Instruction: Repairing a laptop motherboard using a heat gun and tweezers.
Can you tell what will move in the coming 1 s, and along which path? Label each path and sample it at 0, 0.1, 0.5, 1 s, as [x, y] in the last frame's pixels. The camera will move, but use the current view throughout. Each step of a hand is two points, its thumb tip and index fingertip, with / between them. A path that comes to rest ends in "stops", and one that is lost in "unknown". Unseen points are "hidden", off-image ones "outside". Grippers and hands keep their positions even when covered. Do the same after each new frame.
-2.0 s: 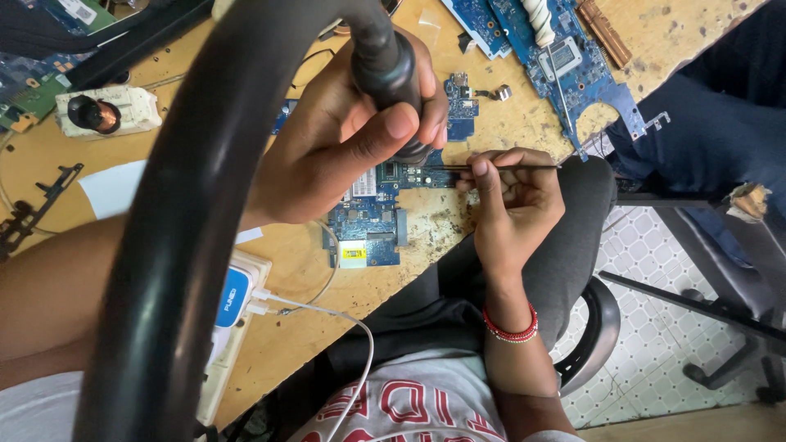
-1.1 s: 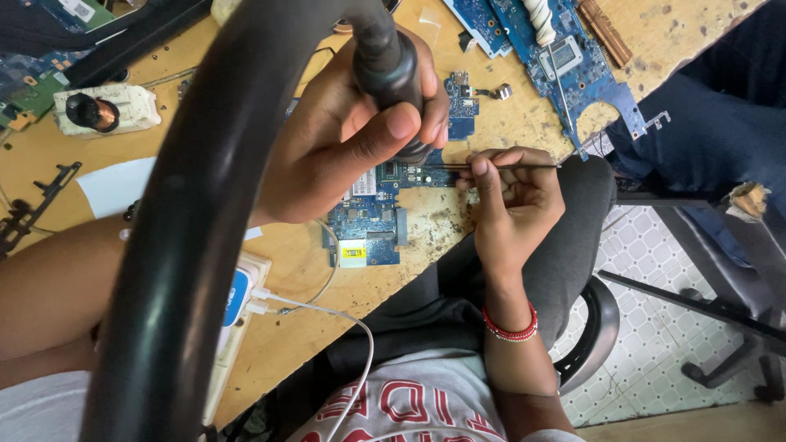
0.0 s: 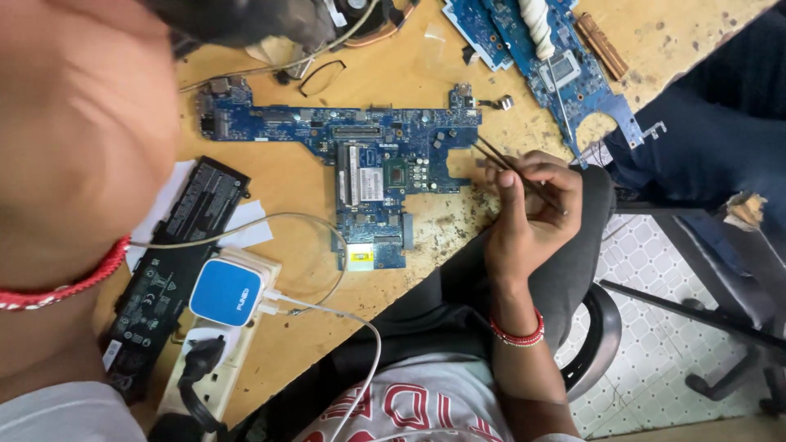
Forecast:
black heat gun with hose: [252, 17] [231, 6] outside outside
black tweezers: [518, 176] [509, 168] [419, 61] [341, 36]
left hand: outside/[107, 26] [6, 0]/[17, 23] outside unknown
right hand: [508, 168]/[529, 182] [504, 164]/[529, 183] [428, 63]/[426, 50] [354, 35]/[344, 27]

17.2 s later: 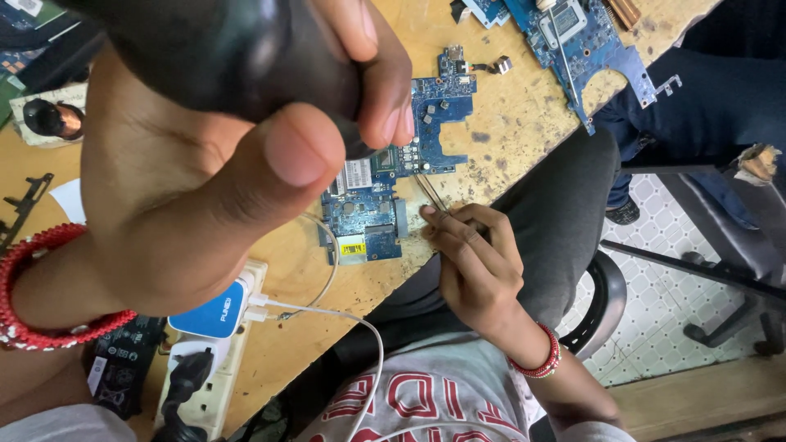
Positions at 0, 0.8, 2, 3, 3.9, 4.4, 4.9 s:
black heat gun with hose: [264, 59] [263, 58] [389, 75] [405, 78] [386, 65] [401, 73] [400, 72]
black tweezers: [438, 205] [440, 205] [441, 191] [441, 191] [451, 194] stops
left hand: outside [114, 292]/[147, 257] [417, 131]/[432, 80] [436, 137]/[446, 82] [424, 125]/[431, 74] [434, 131]/[444, 73] [434, 131]/[444, 73]
right hand: [439, 232]/[431, 235] [462, 227]/[443, 235] [466, 229]/[441, 232] [454, 234]/[425, 223] [456, 231]/[425, 224] [448, 234]/[420, 223] [453, 230]/[425, 224]

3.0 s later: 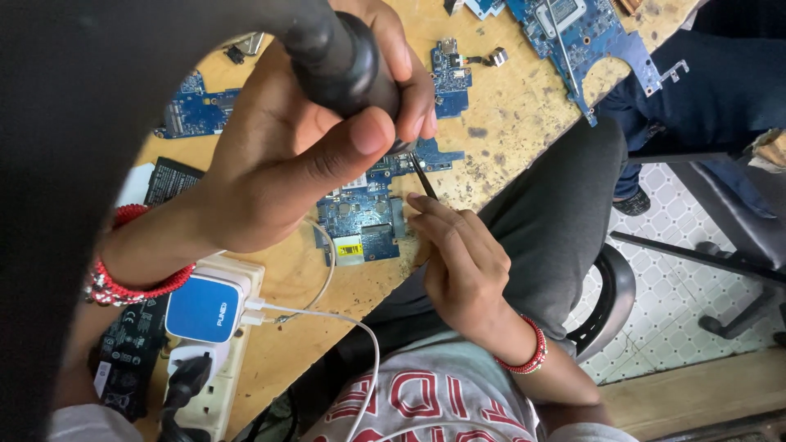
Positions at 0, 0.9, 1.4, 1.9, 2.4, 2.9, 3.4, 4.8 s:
black heat gun with hose: [352, 74] [330, 61] [346, 69] [345, 68] [356, 71] [357, 74] [308, 57] [335, 69]
black tweezers: [429, 189] [439, 192] [435, 192] [439, 192] [435, 191] [435, 191] [483, 176] [484, 134]
left hand: [383, 133]/[402, 77] [364, 121]/[388, 69] [377, 128]/[399, 68] [377, 128]/[399, 68] [388, 130]/[405, 76] [393, 135]/[411, 77] [348, 123]/[385, 60] [364, 124]/[386, 74]
right hand: [443, 233]/[414, 222] [443, 230]/[414, 223] [436, 233]/[410, 222] [441, 229]/[414, 223] [434, 227]/[410, 223] [440, 231]/[412, 225] [461, 213]/[449, 212] [477, 138]/[495, 125]

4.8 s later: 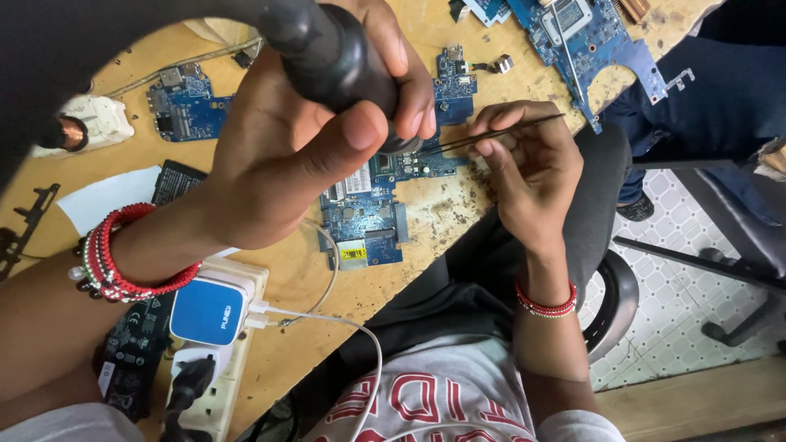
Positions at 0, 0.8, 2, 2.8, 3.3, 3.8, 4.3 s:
black heat gun with hose: [345, 69] [349, 71] [358, 77] [367, 76] [223, 214] [293, 114] outside
black tweezers: [489, 135] [493, 138] [493, 138] [496, 139] [376, 212] [428, 165] [515, 109]
left hand: [373, 121]/[394, 74] [378, 128]/[398, 78] [387, 132]/[406, 80] [394, 131]/[407, 78] [235, 242]/[253, 212] [303, 138]/[321, 115] outside
right hand: [482, 138]/[499, 126] [486, 138]/[509, 135] [484, 137]/[504, 135] [485, 138]/[508, 137] [369, 219]/[374, 210] [420, 172]/[428, 166] [506, 112]/[522, 111]

